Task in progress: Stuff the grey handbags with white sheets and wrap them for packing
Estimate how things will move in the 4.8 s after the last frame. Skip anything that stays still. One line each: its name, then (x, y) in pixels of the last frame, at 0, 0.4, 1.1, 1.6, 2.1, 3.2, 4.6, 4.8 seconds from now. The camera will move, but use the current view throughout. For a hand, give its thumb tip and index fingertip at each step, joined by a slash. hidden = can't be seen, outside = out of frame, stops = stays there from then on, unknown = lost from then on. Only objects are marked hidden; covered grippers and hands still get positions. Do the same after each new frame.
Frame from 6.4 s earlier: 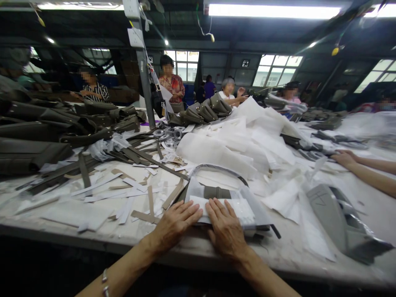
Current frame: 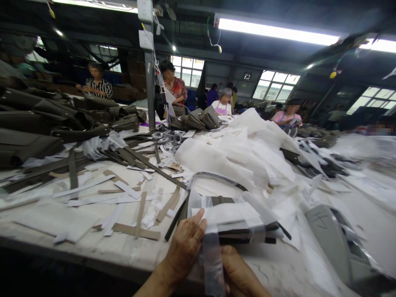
translucent white wrapping strip: (212, 252) (214, 251) (213, 250) (210, 244) (208, 255) (209, 263) (210, 245) (213, 246)
left hand: (199, 232)/(206, 222) (201, 235)/(211, 224) (206, 241)/(215, 231) (206, 246)/(214, 236) (207, 238)/(213, 239) (210, 232)/(216, 226) (210, 237)/(215, 229) (212, 240)/(215, 234)
right hand: (199, 249)/(198, 260) (207, 279)/(205, 282) (230, 239)/(226, 239) (218, 239)/(210, 225) (213, 295)/(206, 276) unknown

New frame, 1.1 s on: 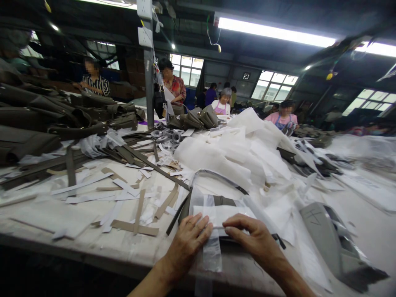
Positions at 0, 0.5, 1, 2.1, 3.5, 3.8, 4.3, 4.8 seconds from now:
translucent white wrapping strip: (211, 246) (209, 240) (206, 251) (207, 258) (208, 240) (211, 242) (209, 221) (211, 222)
left hand: (204, 238)/(213, 228) (205, 241)/(212, 232) (206, 234)/(212, 235) (209, 228)/(214, 223) (208, 233)/(213, 226) (210, 236)/(214, 230) (206, 223)/(209, 228) (215, 239)/(218, 231)
right hand: (228, 235)/(224, 235) (216, 235)/(209, 222) (211, 288)/(204, 271) unknown

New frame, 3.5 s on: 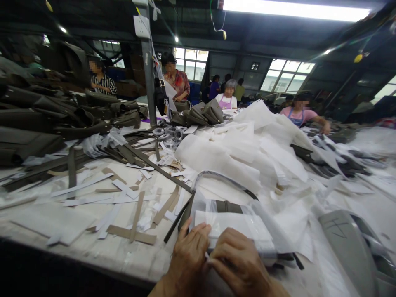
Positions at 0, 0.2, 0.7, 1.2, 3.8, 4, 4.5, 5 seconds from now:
translucent white wrapping strip: (208, 256) (210, 258) (210, 230) (212, 231) (212, 224) (212, 222) (208, 231) (211, 224)
piece of clear tape: hidden hidden hidden hidden (305, 265) (240, 245) (209, 226) (212, 214)
left hand: (208, 246)/(214, 237) (210, 250)/(215, 243) (206, 233)/(210, 239) (216, 255)/(220, 244) (212, 247)/(217, 235) (213, 249)/(217, 236) stops
right hand: (209, 259)/(212, 263) (212, 271)/(215, 276) (210, 223)/(214, 229) (211, 225)/(213, 228) (303, 266)/(303, 275) (244, 244)/(249, 253) (214, 230)/(214, 228) (209, 207)/(203, 192)

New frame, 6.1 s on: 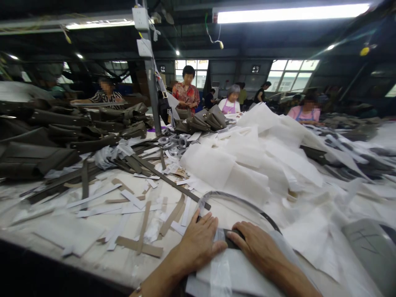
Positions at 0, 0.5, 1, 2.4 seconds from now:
grey handbag in white wrapping: (238, 262) (241, 256) (244, 251) (243, 239)
short white paper strip: hidden hidden (177, 207) (256, 227)
left hand: (226, 246)/(220, 223) (169, 206)/(172, 208) (176, 211)/(174, 208) (240, 238)/(233, 241)

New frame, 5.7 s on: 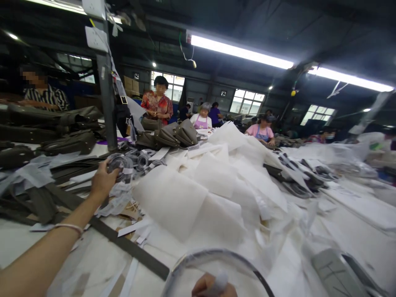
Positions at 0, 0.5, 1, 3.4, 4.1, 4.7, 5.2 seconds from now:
grey handbag in white wrapping: (217, 276) (217, 276) (217, 276) outside (208, 292) (210, 287) (209, 292)
short white paper strip: hidden (219, 296) outside (219, 292) (207, 241) (210, 246) (212, 254)
coiled grey strap: (116, 163) (187, 244) outside outside (203, 284) (209, 280) (211, 290)
left hand: (119, 168)/(113, 162) (183, 238)/(185, 230) unknown

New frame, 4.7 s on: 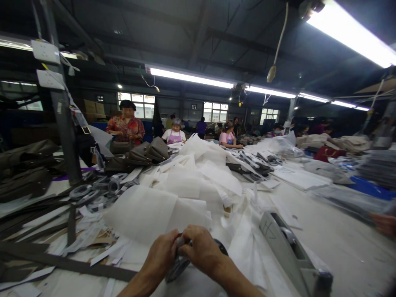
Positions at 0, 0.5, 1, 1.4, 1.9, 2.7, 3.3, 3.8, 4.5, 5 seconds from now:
grey handbag in white wrapping: (192, 285) (193, 289) (192, 293) outside outside outside outside outside outside outside
short white paper strip: (179, 239) (182, 246) (182, 250) (186, 258) (184, 264) (172, 255) (178, 246) (176, 245) (180, 250) (181, 253)
coiled grey strap: (178, 264) (179, 272) (178, 276) (191, 266) (180, 273) (173, 270) (180, 259) (178, 258) (179, 258) (184, 256)
piece of clear tape: hidden hidden hidden hidden hidden hidden (314, 262) (327, 272) (243, 263) (183, 256)
left hand: (177, 240)/(181, 245) (176, 244)/(181, 250) (182, 257)/(176, 258) (182, 272)/(178, 266) (180, 270)/(178, 264) (177, 247)/(174, 252) (178, 247)/(178, 251) (178, 246)/(177, 249) (181, 253)/(177, 251) (182, 255)/(178, 252)
right hand: (184, 252)/(180, 252) (182, 260)/(185, 253) (182, 260)/(186, 254) (184, 261)/(186, 260) (186, 255)/(182, 260) (174, 277)/(171, 249) (313, 255)/(314, 264) (335, 279)/(335, 288) (247, 275)/(249, 273) (184, 256)/(193, 255)

